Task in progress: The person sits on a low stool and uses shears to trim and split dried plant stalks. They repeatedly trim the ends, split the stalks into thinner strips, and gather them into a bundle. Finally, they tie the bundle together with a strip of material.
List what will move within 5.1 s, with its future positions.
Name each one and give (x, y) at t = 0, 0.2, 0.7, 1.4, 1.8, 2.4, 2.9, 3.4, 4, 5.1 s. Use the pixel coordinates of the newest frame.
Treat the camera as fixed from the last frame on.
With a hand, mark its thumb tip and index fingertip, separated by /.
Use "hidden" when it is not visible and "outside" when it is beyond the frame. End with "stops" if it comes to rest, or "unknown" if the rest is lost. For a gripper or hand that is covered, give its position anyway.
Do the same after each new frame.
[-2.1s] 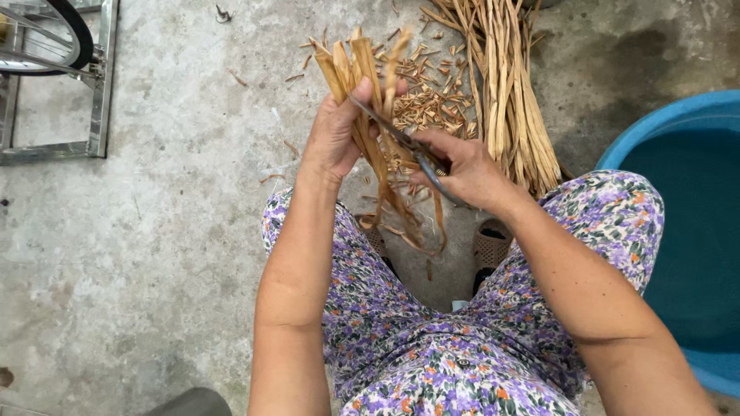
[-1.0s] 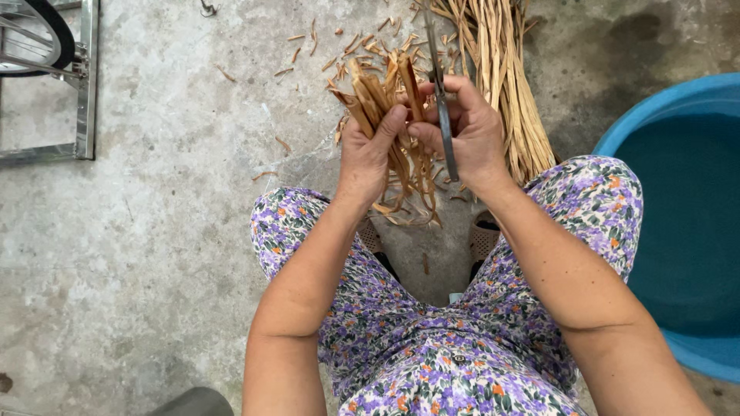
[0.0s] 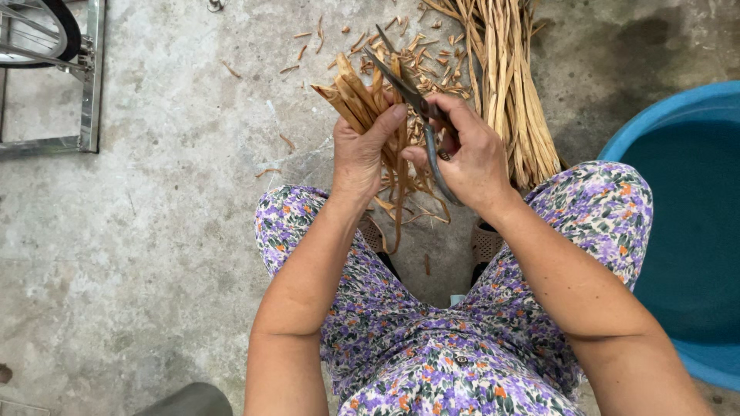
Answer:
metal shears: (423, 110) (424, 111) (438, 114) (469, 72) (470, 76) (426, 112) (466, 91) (455, 88) (484, 78) (419, 121)
small bunch of dried stalks: (377, 116) (376, 115) (382, 111) (409, 119) (394, 121) (379, 119) (386, 122) (406, 126) (392, 124) (372, 124)
left hand: (399, 111)/(392, 98) (398, 112)/(390, 99) (401, 110)/(397, 99) (428, 125)/(420, 79) (414, 119)/(417, 114) (397, 110)/(395, 100) (405, 111)/(410, 103) (423, 128)/(432, 117) (418, 125)/(411, 115) (385, 106)/(386, 96)
right hand: (403, 158)/(431, 100) (399, 157)/(427, 101) (411, 139)/(426, 114) (428, 100)/(452, 68) (428, 109)/(451, 69) (399, 153)/(421, 103) (427, 115)/(444, 89) (420, 104)/(439, 80) (434, 104)/(457, 73) (394, 155)/(419, 114)

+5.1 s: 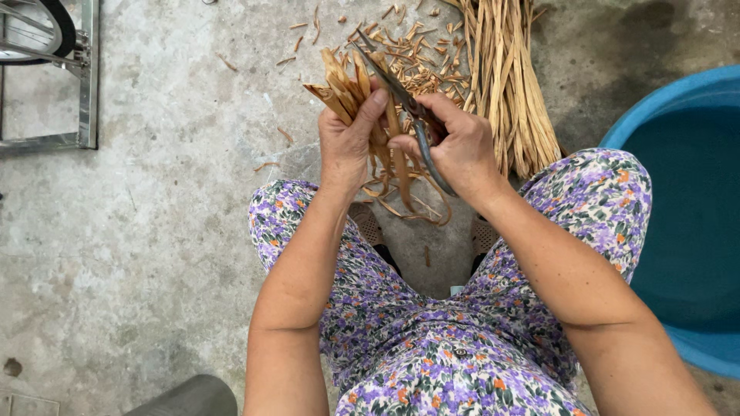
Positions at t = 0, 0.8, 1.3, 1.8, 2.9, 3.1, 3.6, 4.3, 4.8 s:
metal shears: (415, 112) (393, 117) (404, 122) (401, 116) (429, 154) (434, 117) (439, 118) (433, 126) (433, 126)
small bunch of dried stalks: (368, 116) (346, 102) (255, 108) (356, 143) (335, 111) (333, 114) (334, 111) (347, 122) (337, 116)
left hand: (381, 97)/(381, 87) (316, 64)/(339, 65) (67, 64)/(108, 77) (120, 97)/(66, 125) (337, 88)/(362, 87) (340, 92)/(358, 97) (335, 94)/(368, 107) (349, 109)/(378, 117) (353, 108)/(365, 100)
right hand: (390, 147)/(415, 105) (364, 146)/(378, 104) (411, 143)/(410, 137) (414, 99)/(417, 96) (418, 167)/(416, 120) (424, 166)/(436, 101) (421, 157)/(432, 123) (425, 171)/(433, 115) (426, 171)/(431, 115)

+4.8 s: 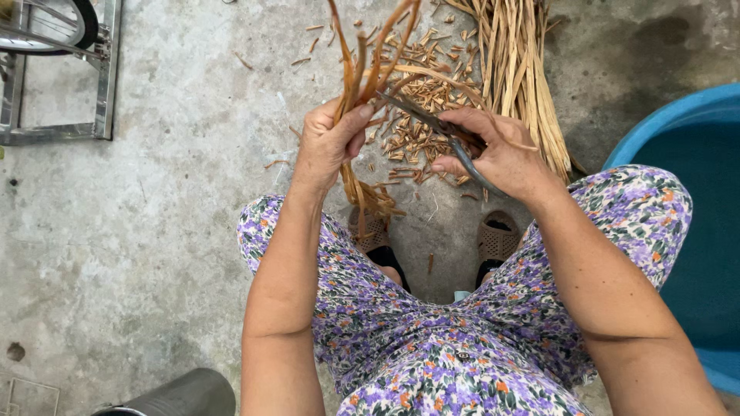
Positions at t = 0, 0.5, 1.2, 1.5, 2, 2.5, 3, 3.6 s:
metal shears: (445, 129) (442, 129) (459, 111) (447, 122) (472, 98) (470, 102) (430, 107) (454, 96)
small bunch of dried stalks: (351, 116) (348, 117) (348, 122) (364, 118) (368, 118) (322, 124) (315, 129) (302, 130)
left hand: (368, 108)/(379, 101) (361, 104)/(374, 109) (367, 106)/(377, 109) (385, 114)/(391, 107) (387, 123)/(392, 115) (347, 124)/(359, 116) (332, 133)/(344, 127) (319, 116)/(328, 115)
right hand: (436, 174)/(444, 118) (432, 171)/(441, 115) (441, 154)/(457, 105) (435, 162)/(447, 109) (447, 138)/(456, 99) (455, 138)/(454, 126) (413, 128)/(412, 121) (431, 115)/(435, 110)

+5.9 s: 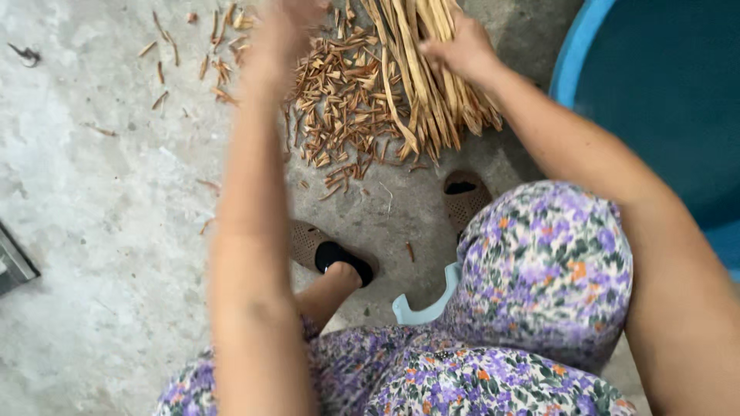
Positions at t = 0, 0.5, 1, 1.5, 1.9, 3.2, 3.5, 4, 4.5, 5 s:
large bundle of dried stalks: (422, 52) (422, 52) (411, 10) (396, 34) (399, 35) outside outside (323, 379) outside (332, 413)
right hand: (420, 46)/(426, 28) (431, 73)/(469, 22) (441, 33)/(447, 41) (412, 88)/(421, 104) (419, 62)/(435, 69) outside/(68, 415) (364, 356)/(287, 315) (375, 291)/(283, 273) (360, 276)/(302, 235) (499, 207)/(495, 204)

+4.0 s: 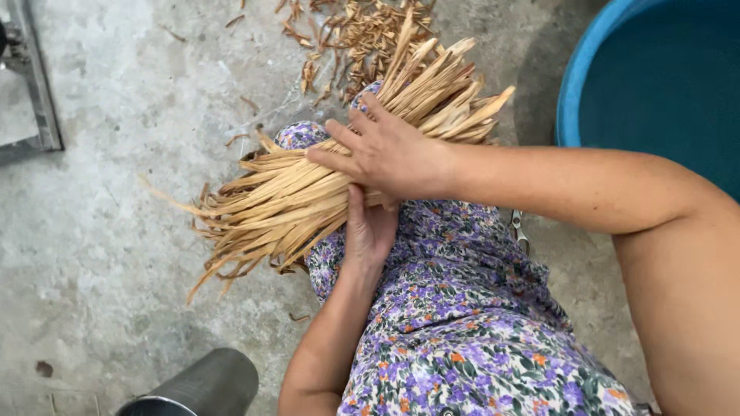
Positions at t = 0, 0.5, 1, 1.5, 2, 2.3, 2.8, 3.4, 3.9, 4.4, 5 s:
large bundle of dried stalks: (341, 168) (344, 168) (353, 158) (346, 161) (345, 160) (342, 163) (342, 164) (346, 165) (348, 158) (337, 163) (344, 155)
single dried stalk strip: hidden hidden hidden (493, 94) (524, 110) (508, 133) (707, 70) (423, 19) outside (337, 32) (307, 85)
left hand: (351, 188)/(374, 162) (376, 217)/(338, 100) (382, 203)/(356, 102) (378, 210)/(359, 106) (381, 201)/(361, 102) (381, 203)/(359, 104) (380, 201)/(353, 103) (385, 198)/(355, 99) (378, 166)/(328, 112) (382, 180)/(320, 108) (382, 186)/(332, 88)
right hand: (380, 200)/(309, 148) (370, 184)/(334, 122) (510, 114)/(508, 104) (530, 89)/(536, 83) (616, 106)/(622, 64) (538, 132)/(529, 113) outside (426, 100)/(413, 96) (373, 84)/(360, 82) (394, 106)/(384, 108) (389, 134)/(384, 141)

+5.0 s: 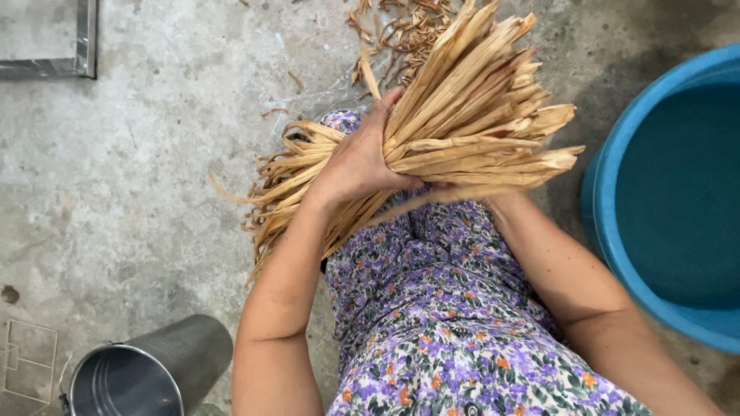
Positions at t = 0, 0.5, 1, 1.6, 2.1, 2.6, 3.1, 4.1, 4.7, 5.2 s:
large bundle of dried stalks: (391, 150) (393, 154) (391, 156) (400, 157) (398, 161) (397, 164) (395, 167) (388, 171) stops
single dried stalk strip: (369, 75) (446, 191) (458, 193) (476, 204) (476, 204) (476, 204) (469, 216) (431, 85) (416, 115) (415, 110)
left hand: (419, 189)/(397, 83) (422, 193)/(397, 78) (425, 186)/(417, 91) (430, 192)/(413, 93) (429, 197)/(410, 93) (436, 211)/(419, 93) (435, 199)/(420, 99) (431, 94)/(433, 104) (420, 116)/(418, 116) (414, 121)/(419, 115)
right hand: (431, 142)/(423, 149) (426, 159)/(419, 166) (438, 174)/(435, 172) (475, 274)/(466, 239) (457, 269)/(438, 243) (476, 178)/(472, 174) (469, 235)/(479, 225) (425, 167)/(416, 167) (460, 246)/(445, 239) (421, 148)/(428, 142)

